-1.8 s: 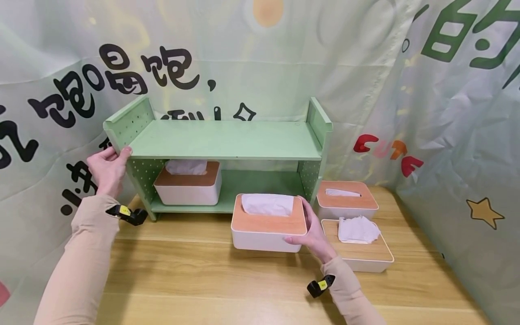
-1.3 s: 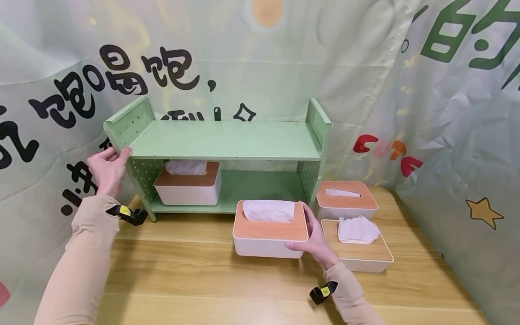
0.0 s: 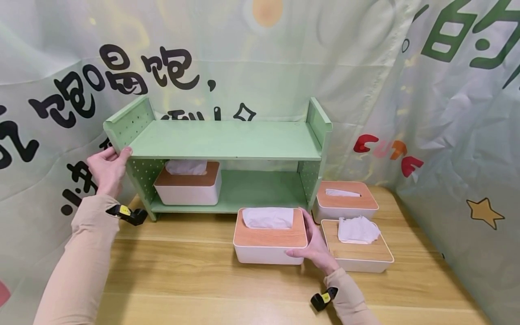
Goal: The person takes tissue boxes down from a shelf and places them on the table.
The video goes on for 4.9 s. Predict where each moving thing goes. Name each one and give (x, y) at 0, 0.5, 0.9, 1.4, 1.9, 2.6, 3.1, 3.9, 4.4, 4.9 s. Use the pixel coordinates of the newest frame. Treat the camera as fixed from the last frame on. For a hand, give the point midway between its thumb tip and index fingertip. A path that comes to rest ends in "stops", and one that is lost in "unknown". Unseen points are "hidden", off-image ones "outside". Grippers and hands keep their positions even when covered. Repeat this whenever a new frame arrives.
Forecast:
right hand: (297, 230) (297, 231) (297, 231) (299, 232) (302, 235) (303, 236) (303, 235) (304, 233) (308, 226) (310, 221)

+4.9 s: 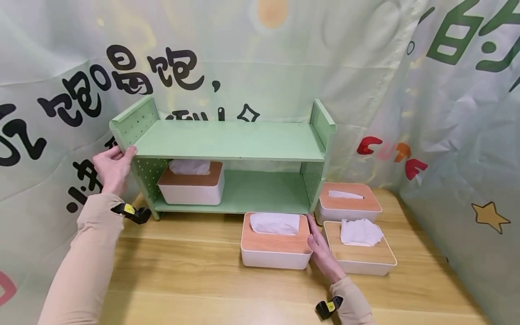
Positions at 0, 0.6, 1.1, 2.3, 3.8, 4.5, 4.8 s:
right hand: (312, 222) (310, 214) (283, 202) (249, 177) (226, 171) (220, 173) (217, 174)

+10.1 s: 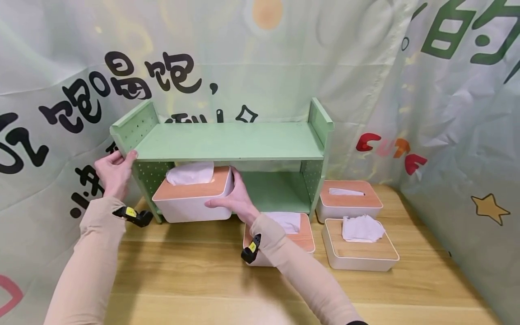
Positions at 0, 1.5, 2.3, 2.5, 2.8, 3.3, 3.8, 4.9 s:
white tissue box with wooden lid: (193, 193) (191, 213) (189, 221) (188, 222) (187, 224) (187, 228) (186, 229) (189, 234)
right hand: (222, 184) (218, 202) (214, 210) (213, 212) (212, 214) (211, 217) (209, 219) (218, 228)

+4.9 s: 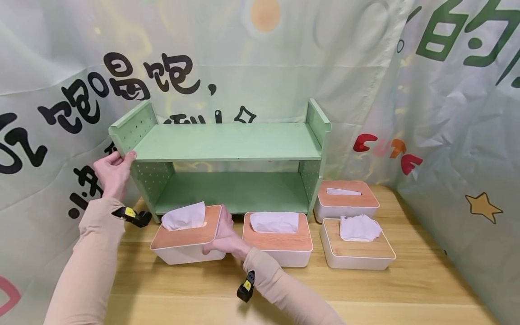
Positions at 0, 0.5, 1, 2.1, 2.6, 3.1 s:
right hand: (217, 228) (220, 231) (225, 235) (223, 228) unknown

